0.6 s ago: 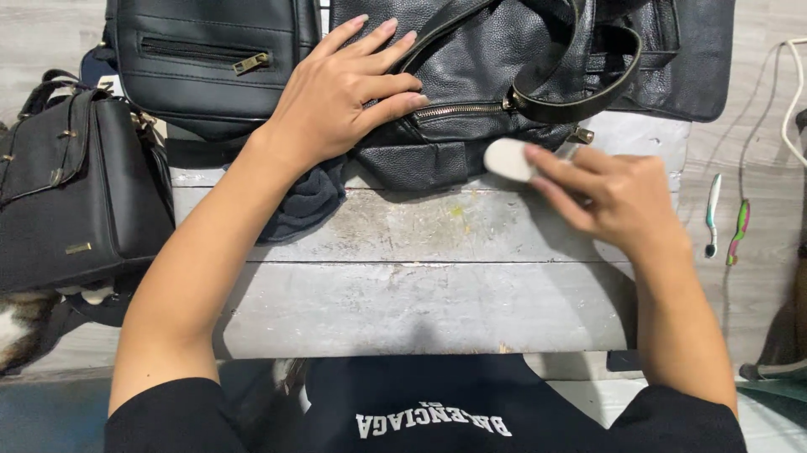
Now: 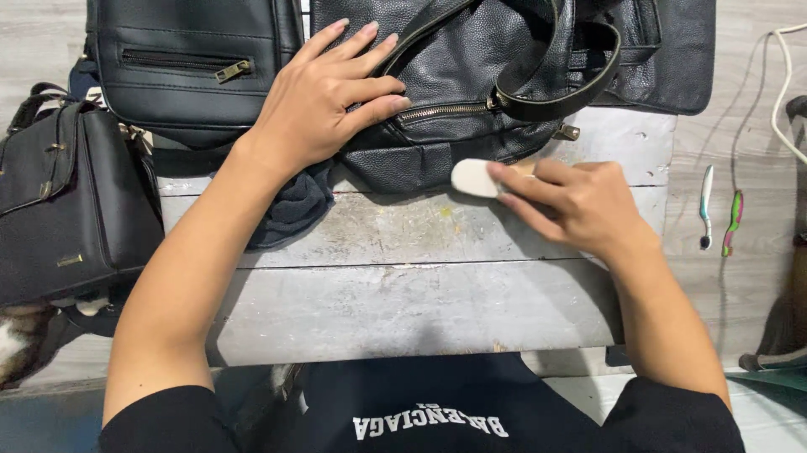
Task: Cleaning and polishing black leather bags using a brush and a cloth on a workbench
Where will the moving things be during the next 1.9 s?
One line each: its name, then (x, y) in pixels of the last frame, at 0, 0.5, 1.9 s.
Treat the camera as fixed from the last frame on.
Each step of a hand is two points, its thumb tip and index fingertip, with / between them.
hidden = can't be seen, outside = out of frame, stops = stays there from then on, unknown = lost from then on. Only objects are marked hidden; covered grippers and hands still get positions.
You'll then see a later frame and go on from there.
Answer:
small white oval brush: (478, 177) (526, 150) (581, 129)
right hand: (508, 197)/(491, 166) (552, 173)/(547, 143) (599, 153)/(597, 120)

